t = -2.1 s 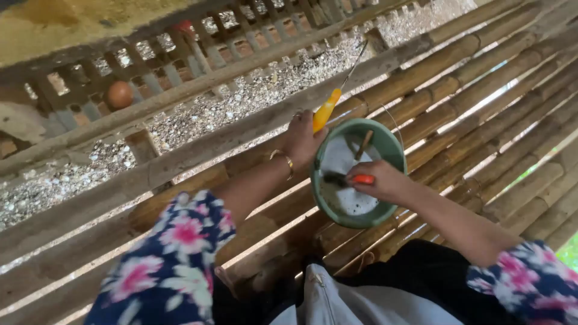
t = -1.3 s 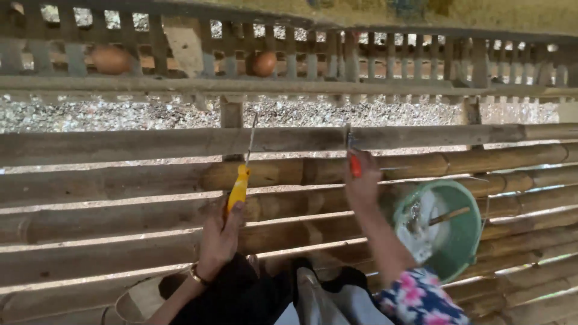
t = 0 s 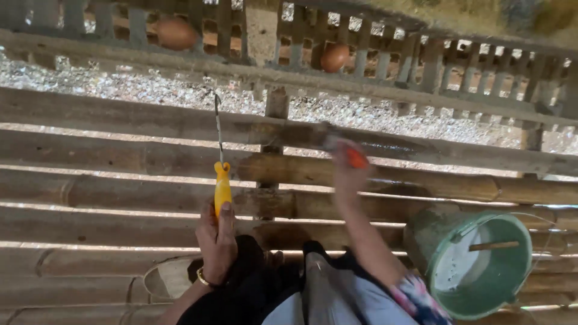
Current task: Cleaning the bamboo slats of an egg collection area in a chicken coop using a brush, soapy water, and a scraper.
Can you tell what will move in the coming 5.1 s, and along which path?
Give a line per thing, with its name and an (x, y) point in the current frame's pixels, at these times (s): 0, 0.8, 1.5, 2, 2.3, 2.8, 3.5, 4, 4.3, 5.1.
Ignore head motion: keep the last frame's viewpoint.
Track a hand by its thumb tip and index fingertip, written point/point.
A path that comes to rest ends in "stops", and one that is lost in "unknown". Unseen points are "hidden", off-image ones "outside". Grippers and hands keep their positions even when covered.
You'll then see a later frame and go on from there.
yellow-handled metal scraper: (222, 170) (233, 167) (231, 175) (243, 171) (243, 172) (262, 172) (331, 165) (301, 150) (275, 150) (426, 203)
brush with red-orange handle: (345, 150) (279, 177) (345, 170) (282, 160) (419, 149) (416, 160) (404, 173) (383, 166) (295, 174) (514, 199)
left hand: (226, 205)/(227, 199) (236, 203)/(238, 197) (234, 210)/(238, 209) (244, 205)/(246, 204) (243, 204)/(248, 202) (258, 204)/(260, 208) (317, 187)/(311, 200) (290, 176)/(286, 191) (267, 177)/(265, 194) (412, 230)/(389, 235)
right hand: (338, 143)/(340, 141) (273, 182)/(272, 168) (341, 193)/(345, 166) (276, 167)/(275, 155) (417, 144)/(421, 141) (402, 158)/(409, 154) (391, 178)/(388, 179) (375, 163)/(378, 157) (297, 177)/(298, 165) (499, 211)/(502, 194)

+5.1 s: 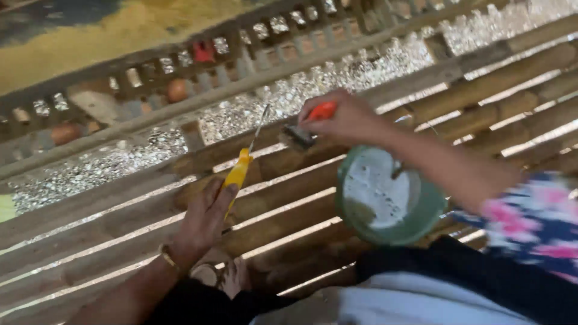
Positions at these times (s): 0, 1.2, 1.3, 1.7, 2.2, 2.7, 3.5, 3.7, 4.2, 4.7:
yellow-handled metal scraper: (245, 158) (374, 100) (377, 99) (404, 85) (407, 85) (403, 84) (389, 88) (381, 88) (383, 91) (386, 87)
brush with red-orange handle: (310, 121) (455, 82) (489, 71) (470, 77) (468, 69) (431, 84) (457, 82) (388, 117) (416, 103) (409, 165)
left hand: (234, 182)/(235, 195) (366, 120)/(363, 135) (370, 118)/(368, 132) (400, 101)/(391, 111) (402, 101)/(391, 107) (400, 100)/(391, 113) (388, 105)/(380, 120) (379, 106)/(375, 121) (381, 109)/(376, 123) (383, 105)/(379, 120)
right hand: (303, 135)/(300, 122) (449, 86)/(448, 77) (485, 72)/(486, 64) (459, 81)/(465, 75) (457, 85)/(460, 79) (434, 89)/(433, 89) (448, 88)/(458, 77) (381, 121)/(381, 112) (412, 110)/(411, 104) (409, 174)/(407, 171)

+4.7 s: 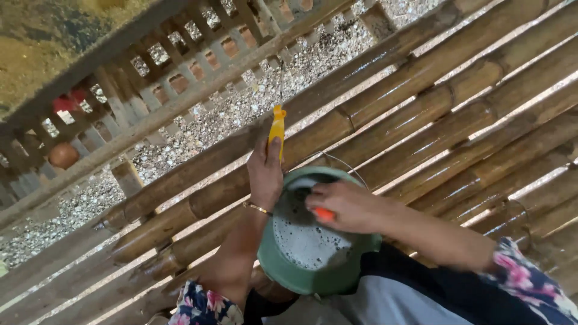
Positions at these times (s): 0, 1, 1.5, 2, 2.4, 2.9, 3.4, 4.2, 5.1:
yellow-handled metal scraper: (279, 114) (339, 82) (352, 81) (358, 85) (355, 83) (352, 82) (343, 77) stops
brush with red-orange handle: (315, 205) (397, 67) (434, 45) (446, 35) (454, 39) (400, 58) (410, 26) (387, 84) (404, 53)
left hand: (278, 137)/(282, 151) (329, 110)/(325, 114) (345, 114)/(332, 115) (349, 117)/(335, 111) (347, 114)/(333, 108) (345, 114)/(332, 112) (338, 109)/(327, 110) (337, 111)/(327, 114) (336, 109)/(331, 116)
right hand: (315, 217)/(313, 213) (393, 84)/(395, 67) (425, 53)/(435, 34) (439, 40)/(442, 33) (455, 33)/(449, 33) (406, 77)/(400, 79) (405, 24)/(407, 32) (388, 94)/(383, 85) (399, 59)/(398, 51)

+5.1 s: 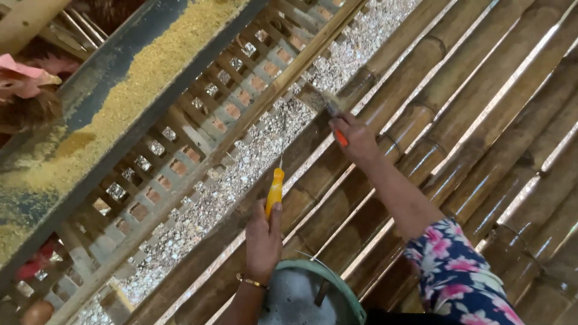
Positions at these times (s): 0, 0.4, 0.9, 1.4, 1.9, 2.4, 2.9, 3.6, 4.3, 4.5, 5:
brush with red-orange handle: (336, 123) (314, 173) (310, 176) (354, 130) (353, 131) (344, 124) (355, 106) (349, 114) (298, 163) (327, 126) (328, 135)
right hand: (333, 128)/(331, 122) (317, 177)/(310, 169) (309, 177)/(304, 172) (347, 127)/(344, 128) (348, 126)/(345, 124) (340, 134)/(341, 125) (349, 111)/(351, 103) (346, 121)/(346, 109) (294, 174)/(290, 173) (326, 144)/(322, 141) (324, 147)/(323, 140)

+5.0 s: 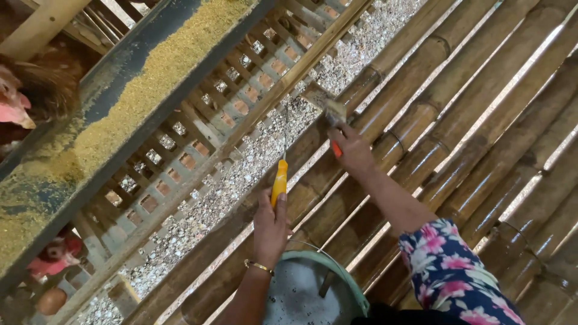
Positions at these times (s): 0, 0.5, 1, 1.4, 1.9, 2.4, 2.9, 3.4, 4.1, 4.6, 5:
yellow-handled metal scraper: (283, 164) (281, 166) (282, 165) (281, 169) (280, 169) (246, 206) (238, 217) (234, 221) (232, 221) stops
brush with red-orange handle: (335, 132) (327, 144) (310, 174) (352, 118) (324, 120) (285, 177) (283, 216) (271, 225) (282, 206) (298, 183) (295, 183)
left hand: (282, 194)/(280, 192) (281, 193)/(279, 193) (281, 193)/(279, 193) (283, 195)/(280, 196) (279, 197)/(276, 197) (247, 232)/(249, 239) (242, 245)/(243, 248) (238, 248)/(242, 248) stops
right hand: (332, 144)/(330, 137) (325, 155)/(324, 150) (309, 184)/(308, 177) (343, 118)/(346, 121) (324, 132)/(323, 131) (279, 182)/(274, 182) (287, 226)/(286, 223) (275, 239)/(266, 226) (277, 210)/(274, 208) (297, 188)/(293, 184) (287, 192)/(284, 187)

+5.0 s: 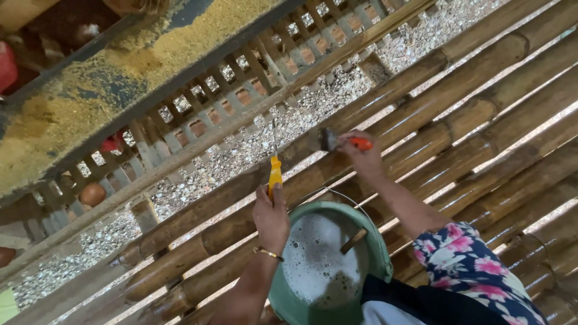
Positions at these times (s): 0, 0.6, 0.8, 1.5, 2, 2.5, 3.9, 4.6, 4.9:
brush with red-orange handle: (344, 141) (368, 110) (345, 116) (341, 109) (368, 129) (336, 156) (331, 158) (322, 161) (323, 153)
right hand: (334, 149)/(333, 143) (364, 105)/(367, 107) (334, 117)/(335, 117) (340, 102)/(340, 107) (364, 133)/(365, 128) (330, 166)/(333, 155) (329, 153)/(329, 153) (320, 167)/(319, 163) (321, 160)/(320, 156)

